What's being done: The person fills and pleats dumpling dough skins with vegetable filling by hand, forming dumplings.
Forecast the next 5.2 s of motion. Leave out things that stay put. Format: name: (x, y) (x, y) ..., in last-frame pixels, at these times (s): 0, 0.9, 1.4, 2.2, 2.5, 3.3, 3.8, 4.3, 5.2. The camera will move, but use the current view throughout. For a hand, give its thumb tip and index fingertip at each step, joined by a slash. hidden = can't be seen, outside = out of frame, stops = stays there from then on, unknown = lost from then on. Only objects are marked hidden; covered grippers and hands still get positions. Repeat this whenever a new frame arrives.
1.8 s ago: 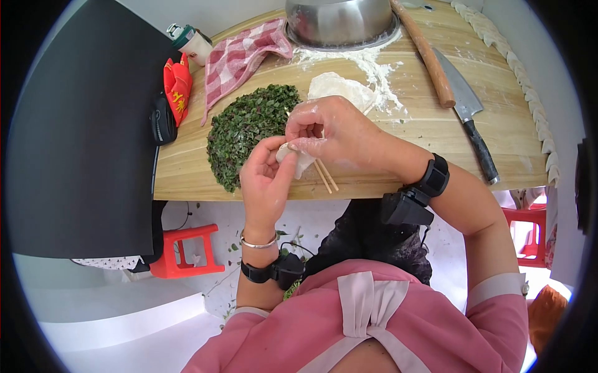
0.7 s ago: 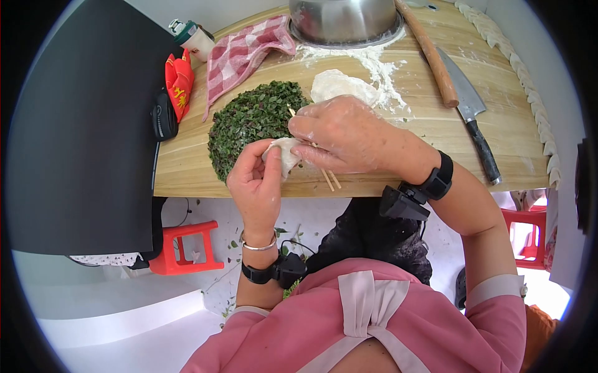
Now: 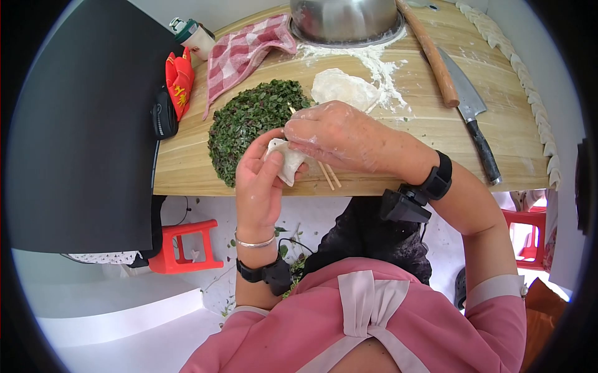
white filled dumpling: (286, 159) (275, 155) (275, 156) (276, 161) (280, 165) (284, 124) (292, 126) (294, 147) (306, 160)
left hand: (276, 149)/(282, 131) (275, 151)/(276, 141) (281, 154)/(281, 143) (284, 161)/(283, 149) (289, 164)/(289, 154) (283, 142)/(277, 113) (283, 145)/(265, 117) (283, 144)/(292, 127) (299, 147)/(307, 140)
right hand: (296, 149)/(300, 140) (297, 156)/(306, 139) (299, 159)/(302, 145) (297, 165)/(305, 153) (299, 169)/(310, 153) (293, 142)/(307, 130) (303, 112)/(308, 122) (300, 128)/(313, 130) (300, 135)/(313, 133)

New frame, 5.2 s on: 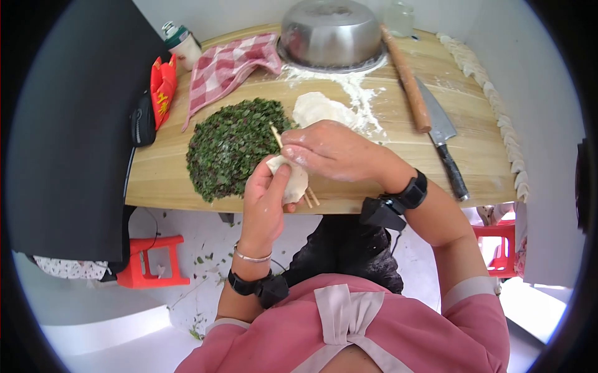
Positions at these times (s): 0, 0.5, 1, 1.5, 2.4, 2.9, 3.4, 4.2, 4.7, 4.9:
white filled dumpling: (291, 178) (305, 198) (310, 196) (318, 186) (271, 150) (262, 128) (268, 159) (276, 207) (276, 216) (277, 215)
left hand: (284, 165)/(292, 159) (305, 180)/(313, 176) (311, 179)/(319, 171) (318, 168)/(322, 159) (266, 140)/(273, 140) (257, 126)/(256, 117) (263, 152)/(265, 149) (261, 194)/(278, 185) (259, 202)/(275, 190) (260, 203)/(273, 186)
right hand: (289, 154)/(299, 153) (295, 178)/(303, 170) (315, 183)/(325, 176) (328, 176)/(333, 172) (417, 17)/(407, 6) (409, 8)/(406, 4) outside (325, 219)/(280, 195) (337, 231)/(298, 214) (341, 234)/(307, 221)

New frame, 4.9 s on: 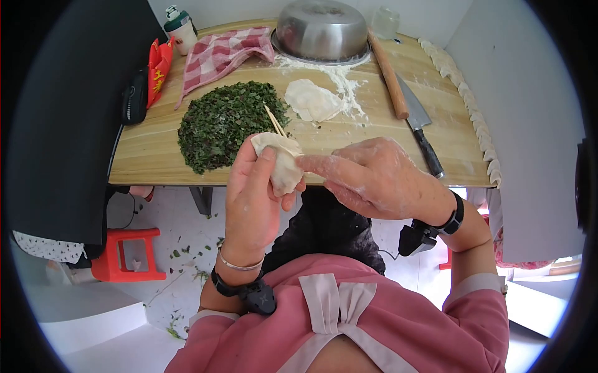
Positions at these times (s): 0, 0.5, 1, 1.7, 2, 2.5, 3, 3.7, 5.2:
white filled dumpling: (282, 162) (285, 162) (304, 171) (312, 180) (302, 168) (307, 168) (308, 171) (298, 162) (310, 172)
left hand: (269, 149)/(280, 137) (267, 146)/(283, 139) (288, 153)/(303, 144) (310, 169)/(316, 154) (293, 156)/(302, 146) (307, 165)/(314, 159) (312, 169)/(313, 159) (305, 162)/(307, 158) (296, 158)/(316, 167)
right hand: (339, 183)/(312, 163) (334, 182)/(334, 163) (316, 165)/(326, 156) (314, 161)/(324, 160) (321, 144)/(322, 153) (327, 148)/(332, 153) (325, 165)/(334, 166) (324, 156)/(329, 169) (318, 161)/(322, 162)

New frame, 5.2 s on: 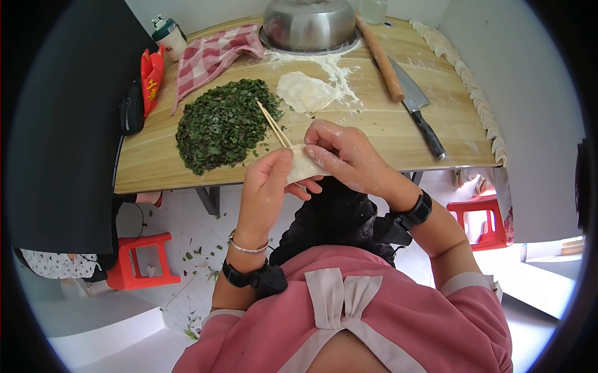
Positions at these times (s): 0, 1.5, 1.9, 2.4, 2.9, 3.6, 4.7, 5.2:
white filled dumpling: (303, 163) (299, 149) (302, 148) (303, 152) (306, 160) (303, 165) (307, 157) (321, 95)
left hand: (287, 150)/(309, 157) (283, 152)/(299, 152) (305, 163)/(301, 145) (291, 162)/(285, 145) (302, 166)/(293, 140) (288, 158)/(299, 144) (291, 147)/(304, 138) (315, 86)/(325, 81)
right hand: (310, 151)/(314, 152) (322, 135)/(315, 145) (325, 143)/(325, 144) (320, 163)/(315, 136) (323, 153)/(319, 147) (315, 162)/(325, 157) (331, 118)/(331, 108) (357, 75)/(347, 68)

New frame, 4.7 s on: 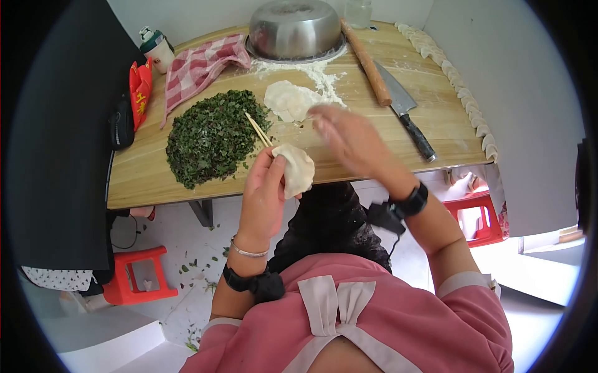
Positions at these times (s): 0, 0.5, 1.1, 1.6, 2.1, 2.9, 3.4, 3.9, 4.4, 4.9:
white filled dumpling: (296, 168) (307, 104) (323, 77) (334, 87) (335, 93) (324, 84) (340, 104) (340, 104) (336, 104) (346, 101)
left hand: (280, 159)/(293, 148) (302, 96)/(311, 90) (322, 69)/(328, 68) (335, 78)/(339, 75) (336, 80)/(340, 79) (320, 74)/(327, 74) (342, 97)/(341, 92) (341, 93)/(347, 99) (339, 90)/(345, 95) (344, 93)/(349, 88)
right hand: (319, 127)/(318, 117) (343, 82)/(333, 76) (339, 74)/(341, 83) (342, 80)/(345, 94) (340, 78)/(344, 94) (345, 84)/(330, 67) (340, 75)/(347, 94) (343, 72)/(342, 92) (338, 83)/(345, 91) (343, 85)/(353, 95)

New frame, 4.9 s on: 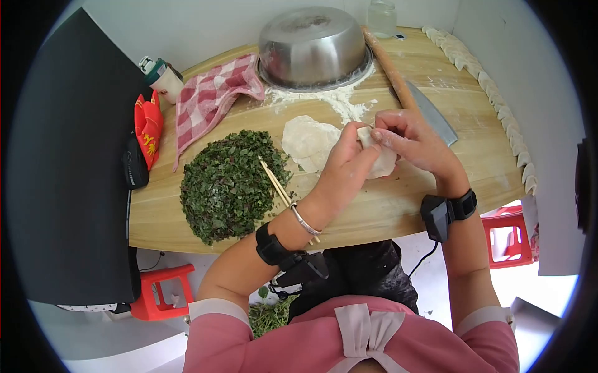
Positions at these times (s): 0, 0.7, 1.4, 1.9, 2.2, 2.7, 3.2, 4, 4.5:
white filled dumpling: (378, 154) (373, 142) (367, 134) (359, 129) (359, 126) (353, 126) (368, 119) (477, 78) (465, 68)
left hand: (376, 145)/(381, 135) (371, 133)/(377, 126) (363, 127)/(367, 130) (347, 113)/(360, 121) (365, 138)/(360, 117) (351, 127)/(348, 112) (353, 124)/(349, 110) (357, 139)/(361, 133) (369, 143)/(365, 124)
right hand: (374, 134)/(387, 145) (378, 121)/(388, 134) (380, 122)/(387, 132) (380, 120)/(383, 131) (379, 119)/(385, 128) (367, 136)/(364, 114) (372, 125)/(364, 113) (481, 80)/(480, 76) (471, 70)/(470, 66)

